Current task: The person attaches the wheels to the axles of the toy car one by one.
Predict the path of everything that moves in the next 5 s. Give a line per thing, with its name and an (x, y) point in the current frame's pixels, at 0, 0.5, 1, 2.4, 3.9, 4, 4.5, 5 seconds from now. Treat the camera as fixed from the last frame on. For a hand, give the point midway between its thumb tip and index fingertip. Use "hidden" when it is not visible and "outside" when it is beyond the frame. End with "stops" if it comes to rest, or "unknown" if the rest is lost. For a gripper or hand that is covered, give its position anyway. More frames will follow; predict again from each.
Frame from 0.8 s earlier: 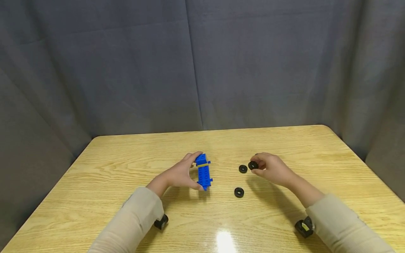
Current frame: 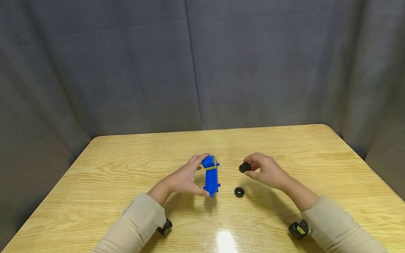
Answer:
black toy wheel: (244, 167) (240, 171) (236, 174) (228, 180) (226, 183) stops
right hand: (243, 167) (237, 170) (233, 172) (226, 177) (224, 181) stops

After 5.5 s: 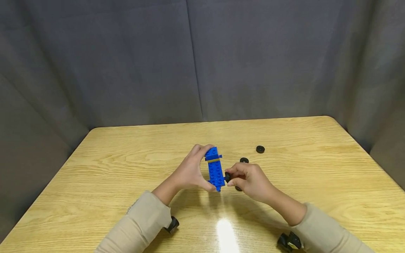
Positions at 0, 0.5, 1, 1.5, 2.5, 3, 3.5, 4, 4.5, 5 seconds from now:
left hand: (216, 164) (217, 163) (217, 158) (215, 157) (212, 160) (210, 160) stops
right hand: (225, 176) (224, 177) (227, 171) (227, 169) (226, 170) (232, 170) (237, 175) (238, 179) (237, 184) (238, 185)

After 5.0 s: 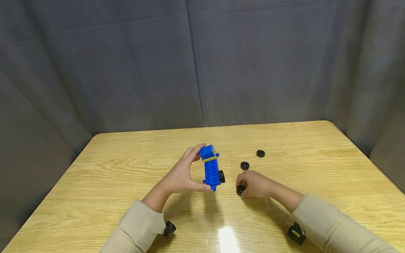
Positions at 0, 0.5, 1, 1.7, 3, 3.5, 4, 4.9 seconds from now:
blue toy car chassis: (211, 167) (210, 166) (209, 168) (213, 173) (218, 179) stops
black toy wheel: (221, 176) (221, 174) (219, 177) (223, 183) (229, 191) (230, 194) (233, 192) (232, 190)
black toy wheel: (240, 190) (239, 183) (237, 173) (233, 168) (230, 166) (229, 168) (229, 166) (227, 165)
left hand: (210, 162) (208, 161) (207, 163) (210, 168) (216, 173) stops
right hand: (239, 188) (236, 182) (234, 173) (230, 167) (229, 163) stops

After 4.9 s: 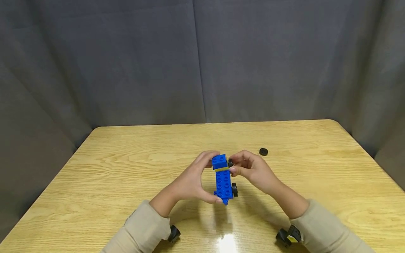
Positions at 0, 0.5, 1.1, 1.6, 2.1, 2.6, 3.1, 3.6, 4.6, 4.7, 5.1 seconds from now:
blue toy car chassis: (223, 179) (223, 179) (219, 177) (216, 174) (214, 172) (212, 170) (213, 171) (214, 169) stops
black toy wheel: (235, 190) (235, 188) (231, 184) (229, 178) (225, 175) (223, 171) (224, 170) (226, 163) (222, 154) (222, 154) (219, 152)
black toy wheel: (230, 164) (231, 164) (226, 163) (223, 161) (219, 160) (217, 159) (217, 162) (216, 160) hidden hidden hidden
left hand: (222, 172) (224, 172) (222, 172) (219, 169) (214, 167) (211, 164) (210, 162) (209, 162) (207, 167) stops
right hand: (229, 163) (230, 163) (233, 167) (231, 172) (245, 170) (252, 165) (255, 161) (251, 160) (247, 159) stops

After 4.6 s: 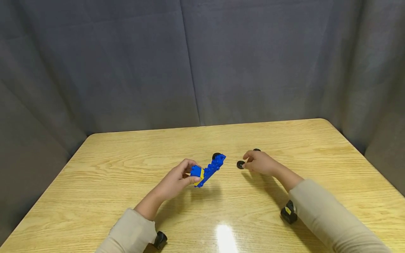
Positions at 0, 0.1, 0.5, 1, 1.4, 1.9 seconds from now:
blue toy car chassis: (208, 171) (207, 171) (206, 169) (199, 168) (198, 167) (197, 165)
black toy wheel: (216, 156) (215, 156) (212, 154) (202, 154) (199, 154) (197, 151)
left hand: (201, 169) (201, 170) (199, 169) (193, 167) (191, 166) (190, 165)

